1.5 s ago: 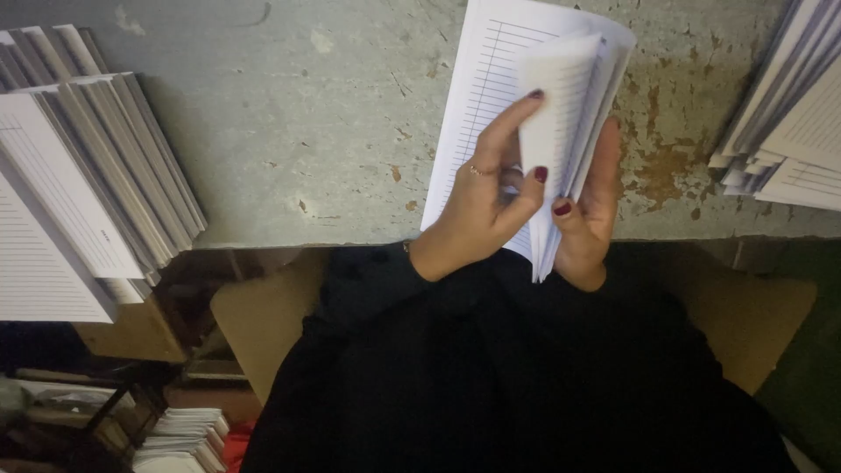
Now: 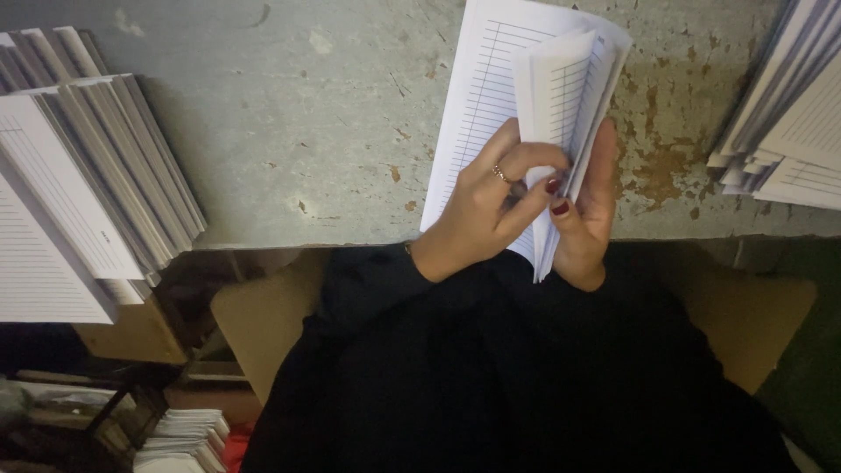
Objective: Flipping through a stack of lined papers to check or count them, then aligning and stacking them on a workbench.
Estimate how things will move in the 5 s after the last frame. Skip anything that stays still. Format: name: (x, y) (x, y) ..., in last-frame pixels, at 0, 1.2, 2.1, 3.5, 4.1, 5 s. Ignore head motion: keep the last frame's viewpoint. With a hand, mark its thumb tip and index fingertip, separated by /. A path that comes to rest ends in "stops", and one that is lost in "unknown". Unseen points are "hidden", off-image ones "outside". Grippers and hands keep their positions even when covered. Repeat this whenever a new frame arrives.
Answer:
thin bundle of lined paper sheets: (532, 116) (530, 115) (531, 117) (531, 116) (535, 193) (521, 202)
left hand: (553, 178)/(571, 162) (561, 182)/(568, 159) (537, 169)/(566, 157) (556, 174)/(566, 162) (555, 192)/(560, 187) (557, 201)/(560, 193)
right hand: (551, 198)/(607, 122) (551, 197)/(608, 124) (550, 196)/(608, 122) (554, 194)/(609, 119) (570, 195)/(628, 123) (553, 208)/(618, 133)

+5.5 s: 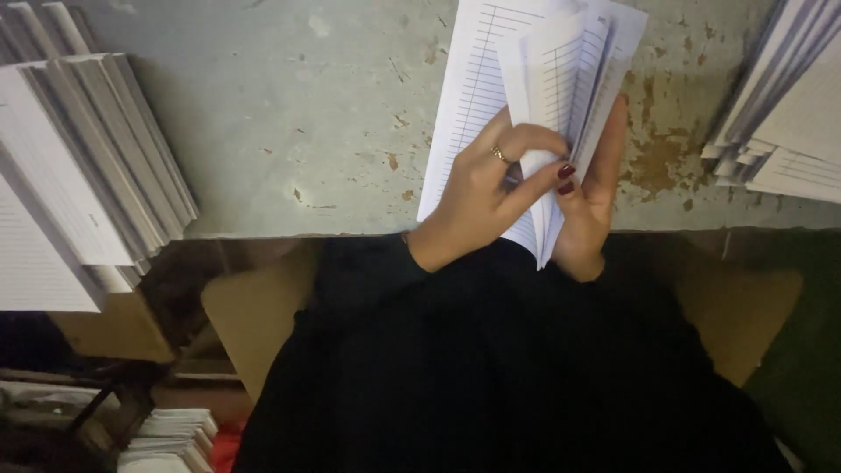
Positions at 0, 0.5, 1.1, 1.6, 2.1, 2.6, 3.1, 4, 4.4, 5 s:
thin bundle of lined paper sheets: (528, 102) (512, 116) (506, 186) (658, 129) outside outside stops
stack of lined paper sheets: (612, 72) (564, 165) (564, 165) (564, 165) (564, 165) (552, 251) (545, 259) (547, 159) (550, 109) (540, 104)
left hand: (561, 166)/(564, 148) (534, 161)/(541, 160) (458, 253)/(434, 195) (538, 303)/(549, 266) (554, 206)/(549, 150) (564, 259)/(578, 216) (546, 211)/(565, 203) (562, 194)/(563, 127) (551, 169)/(560, 113) (555, 174)/(563, 117)
right hand: (560, 173)/(619, 100) (630, 193)/(731, 140) (574, 269)/(579, 241) (704, 219)/(750, 189) outside (565, 245)/(554, 231) (581, 273)/(627, 214) (546, 213)/(614, 119) (528, 195)/(607, 100) (528, 200)/(599, 117)

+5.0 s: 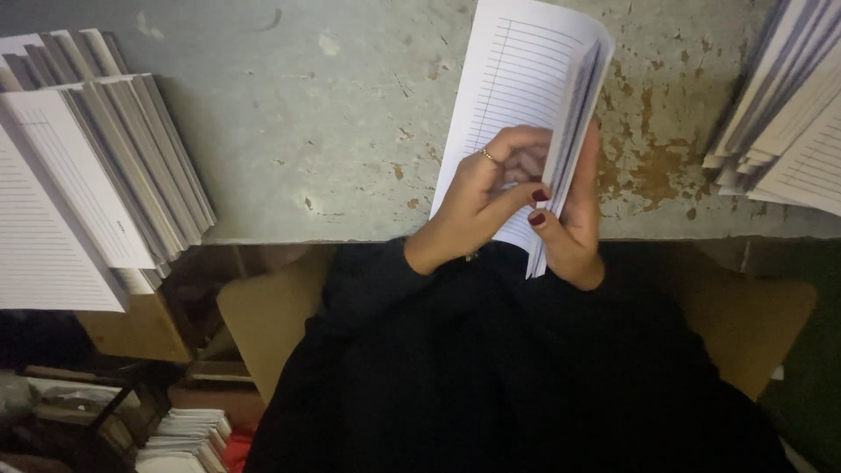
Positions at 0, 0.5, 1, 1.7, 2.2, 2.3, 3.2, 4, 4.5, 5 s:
left hand: (549, 185)/(556, 132) (542, 177)/(557, 131) (539, 172)/(559, 133) (537, 169)/(561, 140) (525, 163)/(549, 159) (536, 177)/(554, 162) (547, 178)/(557, 158) (544, 173)/(563, 155) (556, 181)/(565, 160) (541, 180)/(546, 135)

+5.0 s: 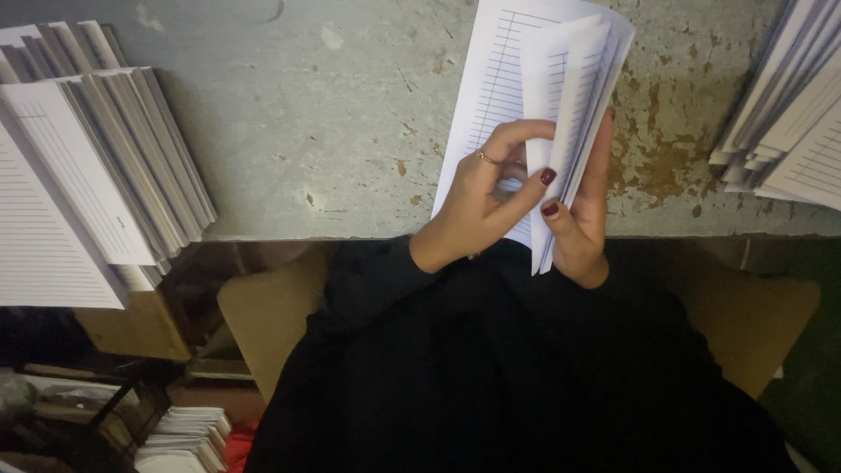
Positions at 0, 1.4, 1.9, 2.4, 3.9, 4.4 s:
left hand: (547, 174)/(553, 129) (558, 181)/(566, 154) stops

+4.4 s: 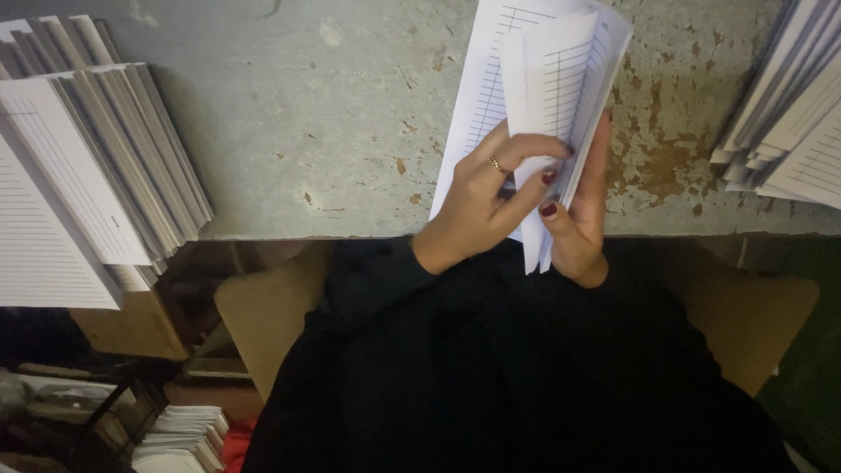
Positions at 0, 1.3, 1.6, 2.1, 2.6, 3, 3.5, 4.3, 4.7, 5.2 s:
left hand: (544, 172)/(563, 149) (539, 167)/(545, 124) (560, 181)/(564, 163) (565, 180)/(567, 160) (560, 179)/(569, 159) (534, 167)/(564, 161) (566, 180)/(564, 158) (559, 179)/(566, 157) (544, 173)/(562, 167) (568, 183)/(563, 167)

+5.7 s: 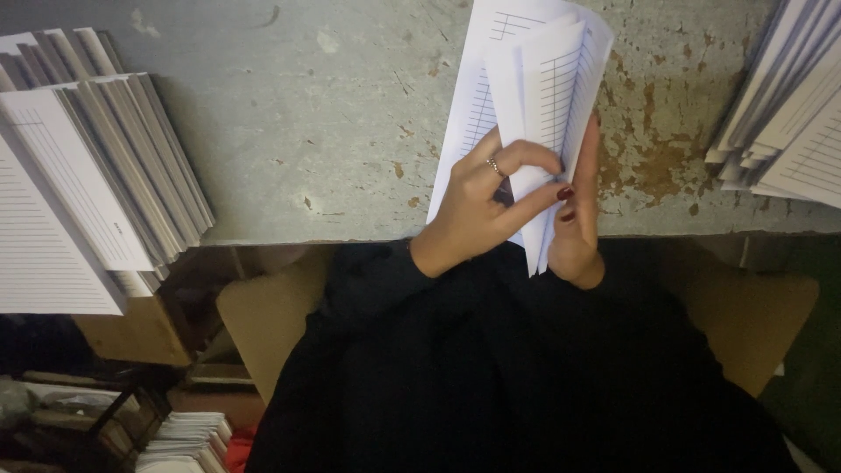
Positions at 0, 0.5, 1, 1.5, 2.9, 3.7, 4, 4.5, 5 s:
left hand: (563, 186)/(558, 167) (562, 185)/(556, 169) (561, 185)/(558, 168) (560, 182)/(559, 168) (558, 182)/(562, 169) (554, 181)/(559, 169) (549, 176)/(557, 168) (538, 174)/(555, 163) (560, 185)/(555, 167)

